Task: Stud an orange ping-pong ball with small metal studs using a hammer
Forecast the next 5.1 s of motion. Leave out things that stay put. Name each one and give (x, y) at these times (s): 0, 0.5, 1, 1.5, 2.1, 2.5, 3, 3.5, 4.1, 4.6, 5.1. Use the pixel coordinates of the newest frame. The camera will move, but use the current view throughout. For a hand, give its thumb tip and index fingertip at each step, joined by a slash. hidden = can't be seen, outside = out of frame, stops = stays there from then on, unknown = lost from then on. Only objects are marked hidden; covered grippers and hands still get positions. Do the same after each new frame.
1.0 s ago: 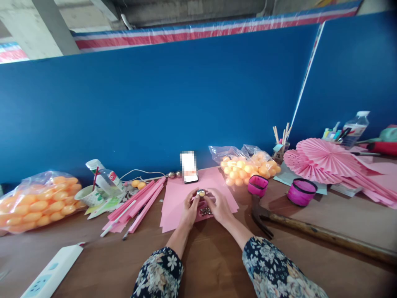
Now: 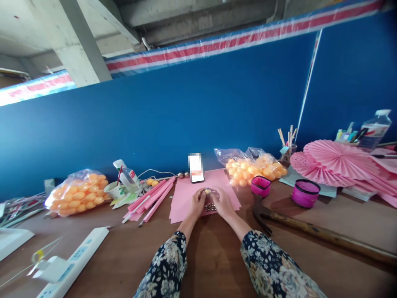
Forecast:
left hand: (205, 192)/(206, 188) (210, 197)/(206, 188) stops

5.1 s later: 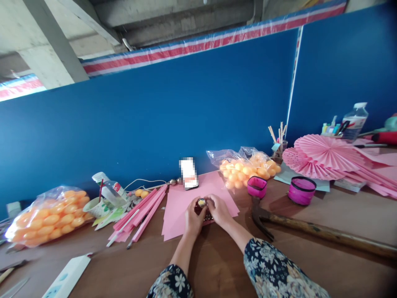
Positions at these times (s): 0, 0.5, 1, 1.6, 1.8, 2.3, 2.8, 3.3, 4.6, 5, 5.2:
orange ping-pong ball with metal studs: (202, 203) (193, 226) (195, 239) (196, 237) (196, 236) (197, 237) (201, 238) (199, 238) (192, 236) stops
claw hammer with wooden handle: (309, 231) (309, 231) (309, 231) (326, 246) (309, 266) outside (239, 291) (239, 290) (234, 296) (233, 294) (236, 289)
left hand: (205, 206)/(200, 197) (198, 228)/(190, 214) (201, 248)/(195, 227) (202, 244)/(195, 225) (202, 244)/(195, 225) (203, 246)/(197, 227) (205, 247)/(200, 228) (205, 247)/(200, 228) (198, 241)/(199, 231) (196, 239)/(197, 231) (196, 242)/(189, 223)
right hand: (209, 200)/(204, 199) (208, 194)/(204, 192) (280, 219)/(271, 207) (282, 229)/(275, 219) (273, 242)/(269, 236) (236, 274)/(242, 287) (226, 262)/(232, 271) (227, 257)/(233, 267) (223, 259)/(228, 270) (221, 261)/(227, 270) (227, 255)/(230, 265)

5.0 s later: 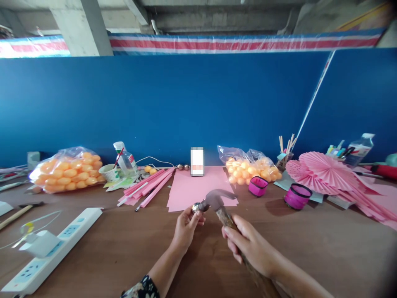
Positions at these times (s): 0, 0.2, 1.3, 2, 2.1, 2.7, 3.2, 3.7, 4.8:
orange ping-pong ball with metal studs: (196, 209) (197, 207) (202, 213) stops
claw hammer with wooden handle: (239, 242) (243, 239) (241, 240) (244, 239) (242, 242) (286, 232) (300, 232) (310, 230) (309, 229)
left hand: (201, 212)/(202, 207) (202, 213)/(196, 199) (206, 220)/(202, 205) stops
right hand: (226, 227)/(228, 235) (231, 223)/(232, 232) (230, 226)/(232, 234) (231, 225)/(232, 234) (230, 227)/(232, 235) (273, 225)/(266, 216) (281, 226)/(273, 217) (287, 221)/(278, 213) (216, 199)/(214, 201)

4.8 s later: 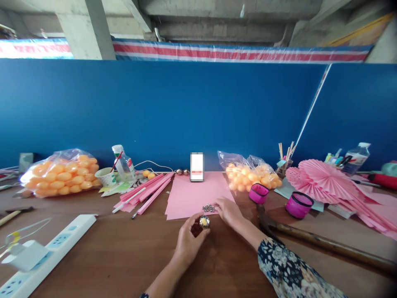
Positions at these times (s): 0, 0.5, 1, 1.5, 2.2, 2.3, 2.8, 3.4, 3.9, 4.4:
orange ping-pong ball with metal studs: (204, 222) (205, 222) (205, 222) (205, 223) (206, 224) (209, 224) (203, 193) (206, 203) stops
left hand: (206, 230)/(204, 214) (207, 230)/(204, 214) (207, 230)/(204, 214) (207, 231)/(204, 214) (208, 233)/(206, 216) (210, 234)/(209, 217) (208, 198)/(203, 187) (209, 208)/(206, 197) stops

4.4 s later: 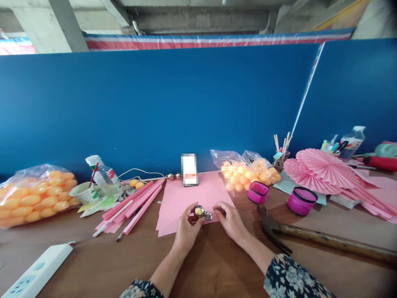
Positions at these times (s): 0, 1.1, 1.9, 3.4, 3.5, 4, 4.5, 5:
right hand: (218, 211)/(214, 211) (218, 210)/(214, 210) (215, 208)/(214, 211) (209, 215)/(208, 217) stops

